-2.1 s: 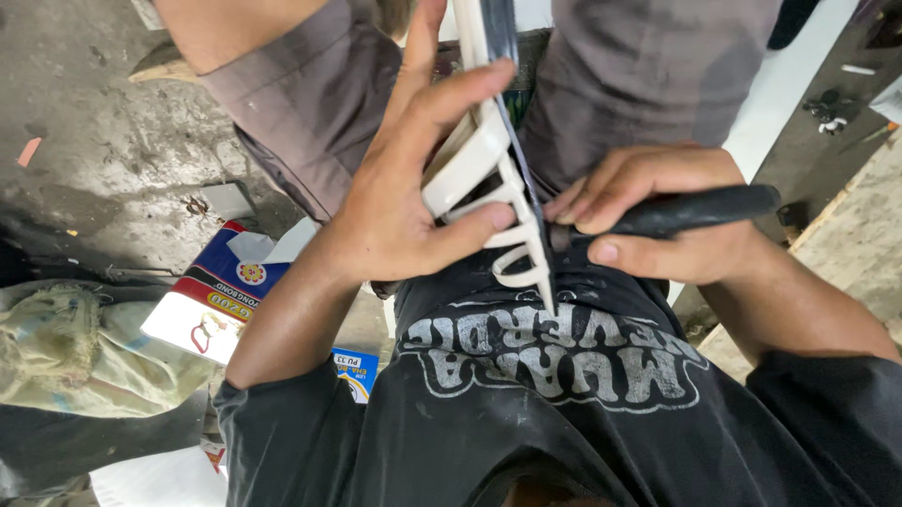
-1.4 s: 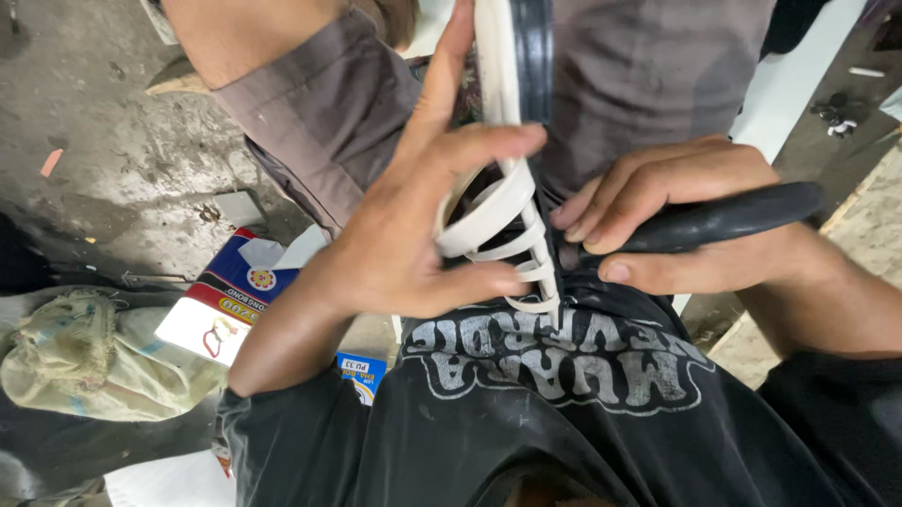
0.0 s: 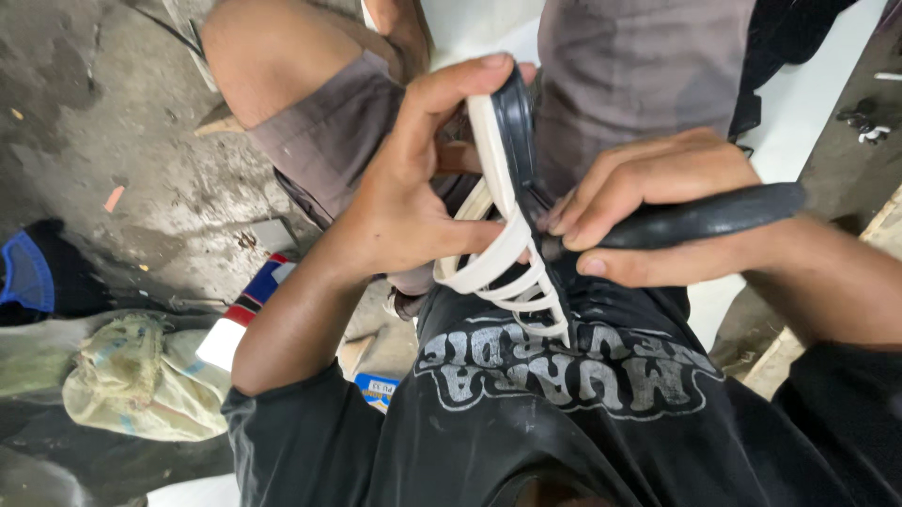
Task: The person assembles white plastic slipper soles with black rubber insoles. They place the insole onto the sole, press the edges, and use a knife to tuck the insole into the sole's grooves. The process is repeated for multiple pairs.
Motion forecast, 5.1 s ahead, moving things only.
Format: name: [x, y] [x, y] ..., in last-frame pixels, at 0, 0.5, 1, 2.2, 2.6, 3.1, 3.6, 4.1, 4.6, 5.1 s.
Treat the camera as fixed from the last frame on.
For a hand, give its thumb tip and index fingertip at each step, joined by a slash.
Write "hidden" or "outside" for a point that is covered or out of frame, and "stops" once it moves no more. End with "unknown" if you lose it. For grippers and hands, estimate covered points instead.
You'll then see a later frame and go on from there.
white strappy sandal with black sole: [510, 208] [517, 217] [522, 230] [530, 245] [537, 244] [500, 172] [564, 62] [550, 85] [533, 153] [534, 119]
black-handled cobbler's hammer tool: [671, 223] [678, 208] [680, 191] [766, 246] [773, 283] [674, 227] [616, 195] stops
left hand: [524, 241]/[490, 91] [519, 227]/[488, 102] [526, 233]/[509, 126] [563, 239]/[552, 129] [577, 235]/[570, 129] [526, 231]/[510, 78] [448, 50]/outside [484, 108]/[503, 51] [478, 113]/[494, 79] [463, 87]/[490, 48]
right hand: [585, 261]/[586, 241] [587, 246]/[583, 225] [590, 249]/[582, 223] [625, 247]/[641, 207] [620, 268]/[620, 224] [633, 237]/[588, 176] [741, 85]/[730, 38] [637, 183]/[636, 129] [576, 204]/[568, 194] [563, 193]/[558, 176]

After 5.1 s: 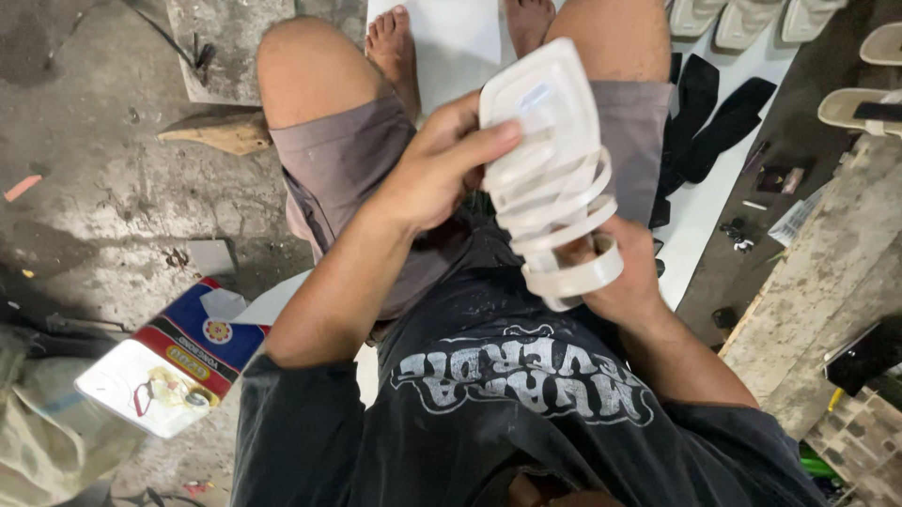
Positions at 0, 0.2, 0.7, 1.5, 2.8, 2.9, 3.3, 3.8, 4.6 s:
white strappy sandal with black sole: [550, 176] [545, 167] [519, 119] [596, 59] [738, 33] [769, 47] hidden hidden hidden
left hand: [513, 139]/[530, 119] [522, 190]/[535, 179] [510, 138]/[526, 145] [382, 32]/outside outside outside [410, 3]/outside [421, 2]/outside outside
right hand: [559, 238]/[553, 228] [558, 229]/[553, 215] [577, 213]/[600, 177] [603, 73]/[610, 87] [767, 32]/[744, 33] [804, 32]/[783, 29] unknown

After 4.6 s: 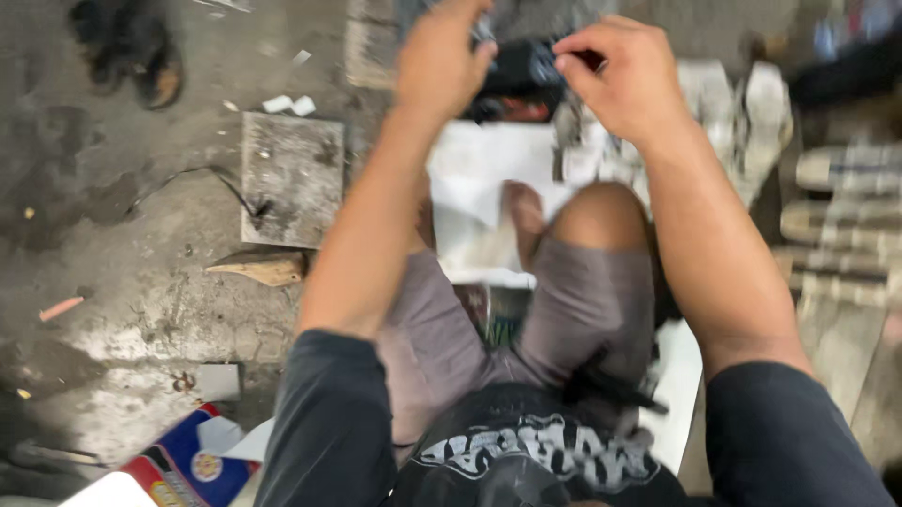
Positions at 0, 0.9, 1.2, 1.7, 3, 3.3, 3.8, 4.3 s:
black rubber sole: [521, 65] [483, 41] outside outside [566, 109] [576, 255] [596, 259] [596, 259]
white strappy sandal upper with tan underside: [839, 284] [839, 284] [839, 284] [839, 284] [839, 284] [839, 284] [839, 284] [816, 315]
left hand: [491, 53]/[485, 7] [451, 47]/[442, 6] [456, 13]/outside [463, 38]/outside [522, 117]/[510, 122] [561, 233]/[560, 223] [552, 199]/[544, 160] [762, 259]/[786, 264]
right hand: [571, 73]/[575, 55] [507, 66]/[531, 37] [539, 9]/outside outside [813, 214]/[812, 210] [853, 232]/[844, 235] [872, 211]/[869, 211] [825, 207]/[850, 195]

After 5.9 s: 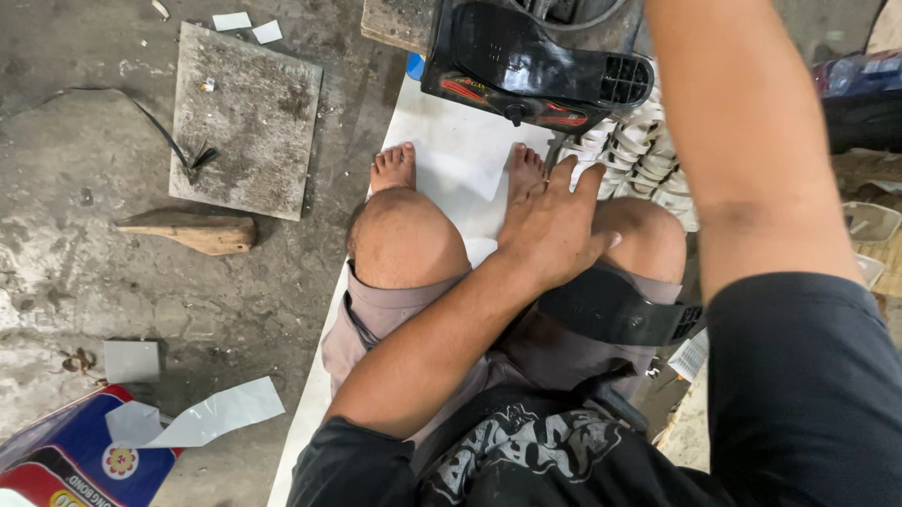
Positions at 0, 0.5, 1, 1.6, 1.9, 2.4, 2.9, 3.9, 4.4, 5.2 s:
black rubber sole: [613, 310] [613, 310] [613, 310] [594, 291] [708, 332] [587, 406] [579, 394] [582, 398] [577, 394] [585, 361]
white strappy sandal upper with tan underside: hidden hidden [569, 366] [547, 431] [595, 409] [654, 436] [603, 426] [645, 412] [636, 375] [640, 370]
left hand: [610, 243]/[596, 165] [609, 221]/[576, 130] [587, 254]/[564, 195] [501, 326]/[489, 281] [521, 326]/[512, 286] [519, 371]/[559, 306] [531, 379]/[568, 320] [579, 395]/[581, 332] [573, 361]/[564, 318] [581, 395]/[536, 330]

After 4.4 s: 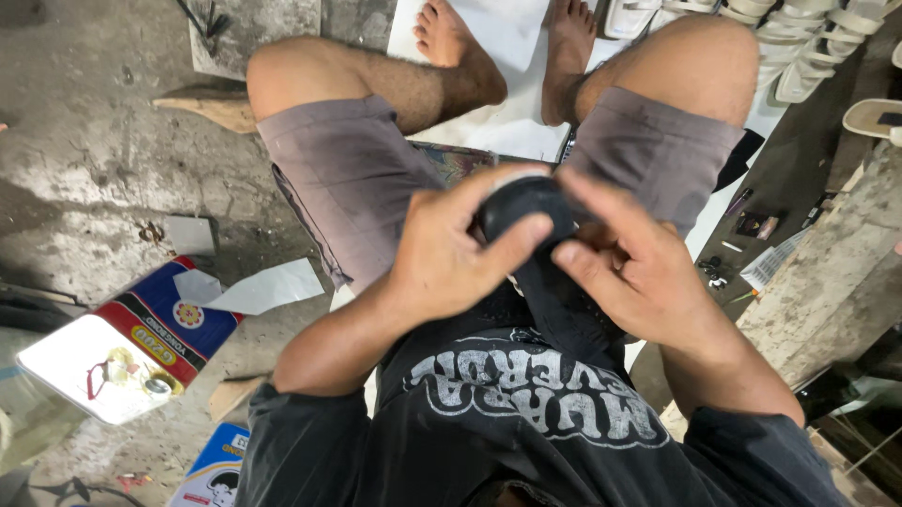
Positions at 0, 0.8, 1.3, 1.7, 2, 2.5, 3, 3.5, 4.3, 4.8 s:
black rubber sole: [552, 268] [577, 233] [575, 228] [597, 218] [586, 256] [560, 260] [521, 205] [548, 207] [547, 210] [559, 198]
white strappy sandal upper with tan underside: [519, 183] [562, 196] [559, 187] [566, 201] [564, 232] [567, 228] [583, 166] [586, 230] [597, 224] [605, 221]
left hand: [534, 219]/[530, 164] [565, 273]/[523, 197] [574, 250]/[553, 232] [575, 247]/[538, 181] [562, 279]/[569, 221] [540, 257]/[549, 224] [434, 161]/[421, 139] [608, 246]/[618, 207] [646, 243]/[644, 229] [646, 228]/[641, 215]
right hand: [568, 257]/[573, 187] [642, 173]/[657, 159] [636, 167]/[662, 157] [666, 172]/[662, 172] [634, 241]/[634, 235] [625, 244]/[635, 226] [654, 332]/[678, 243] [624, 250]/[652, 213] [668, 262]/[682, 229] [709, 251]/[699, 215]

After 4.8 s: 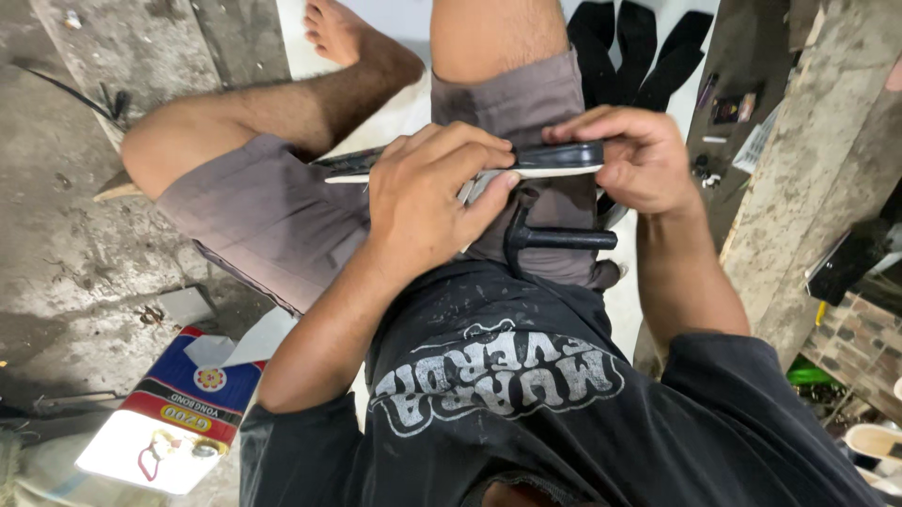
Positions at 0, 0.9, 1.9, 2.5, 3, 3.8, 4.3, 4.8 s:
black rubber sole: [472, 156] [487, 262] [413, 217] [427, 219] [417, 211] [442, 206] [438, 139] hidden
white strappy sandal upper with tan underside: [479, 183] [481, 328] [443, 244] [440, 255] [435, 261] [452, 246] [442, 180] [420, 91]
left hand: [514, 179]/[503, 168] [479, 331]/[439, 272] [427, 234]/[382, 208] [364, 310]/[396, 225] [367, 304]/[405, 243] [437, 260]/[410, 232] [403, 184]/[411, 135] [406, 172]/[356, 99]
right hand: [601, 174]/[581, 138] [509, 377]/[495, 294] [435, 225]/[430, 187] [445, 233]/[455, 202] [443, 228]/[455, 197] [472, 223]/[469, 196] [479, 145]/[475, 121] [528, 134]/[537, 45]

